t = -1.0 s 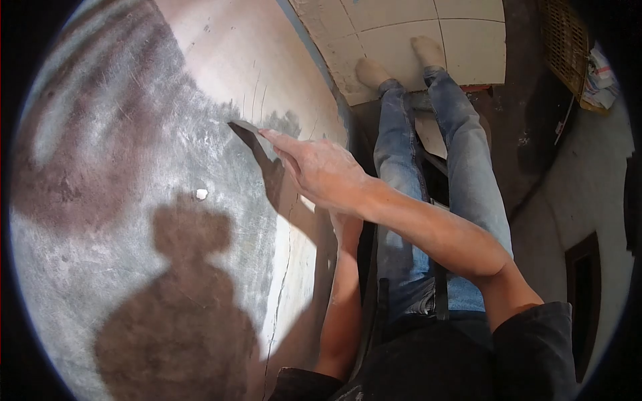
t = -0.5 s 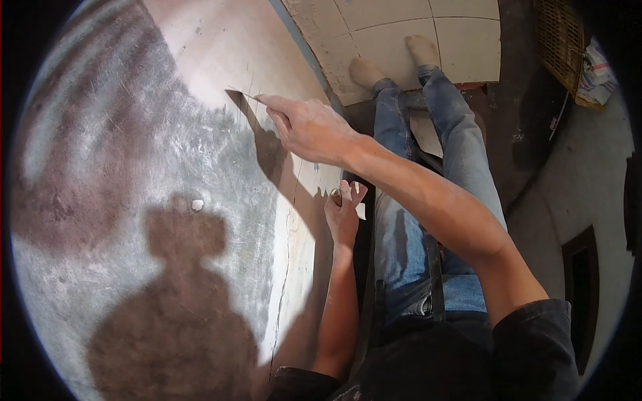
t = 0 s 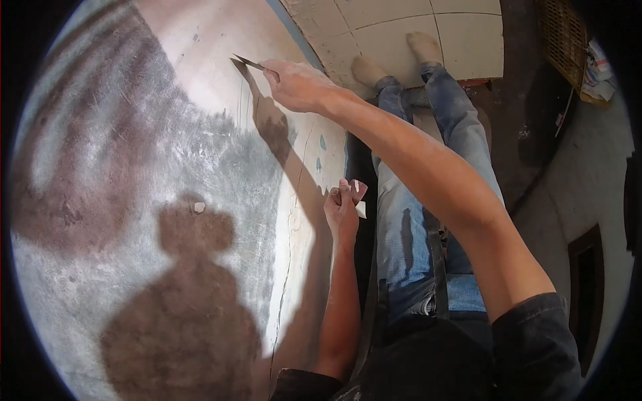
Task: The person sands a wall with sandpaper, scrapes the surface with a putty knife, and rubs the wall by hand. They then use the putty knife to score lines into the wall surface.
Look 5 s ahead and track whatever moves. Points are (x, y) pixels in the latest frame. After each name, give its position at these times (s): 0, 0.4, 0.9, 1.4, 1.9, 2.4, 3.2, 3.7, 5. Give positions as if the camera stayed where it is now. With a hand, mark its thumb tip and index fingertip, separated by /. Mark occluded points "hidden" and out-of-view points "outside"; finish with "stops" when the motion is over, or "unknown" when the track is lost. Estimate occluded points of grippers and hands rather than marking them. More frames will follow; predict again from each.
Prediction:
metal putty knife: (253, 64) (245, 140) (241, 90) (276, 93) (279, 120) (281, 92) (282, 93) (287, 129) (282, 118)
right hand: (267, 74)/(262, 67) (275, 156)/(262, 140) (265, 106)/(261, 100) (292, 104)/(284, 96) (301, 136)/(292, 124) (298, 106)/(290, 98) (298, 108)/(291, 97) (301, 144)/(298, 133) (305, 134)/(296, 125)

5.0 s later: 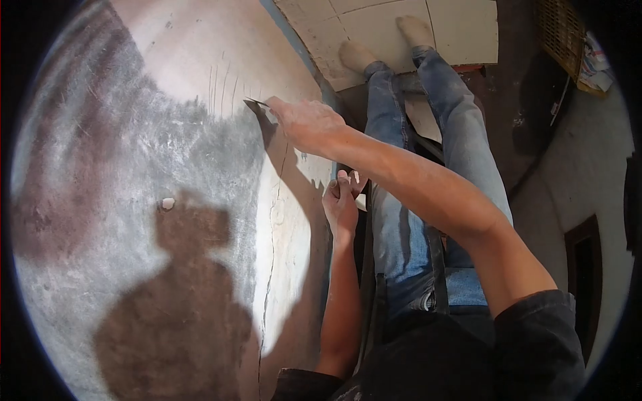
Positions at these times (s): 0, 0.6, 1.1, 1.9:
metal putty knife: (261, 103) (250, 119) (243, 100) (333, 100)
folded reddish sandpaper: (357, 184) (360, 201) (355, 190) (349, 172)
right hand: (286, 119)/(276, 110) (282, 134)/(269, 127) (275, 119)/(262, 109) (343, 121)/(335, 106)

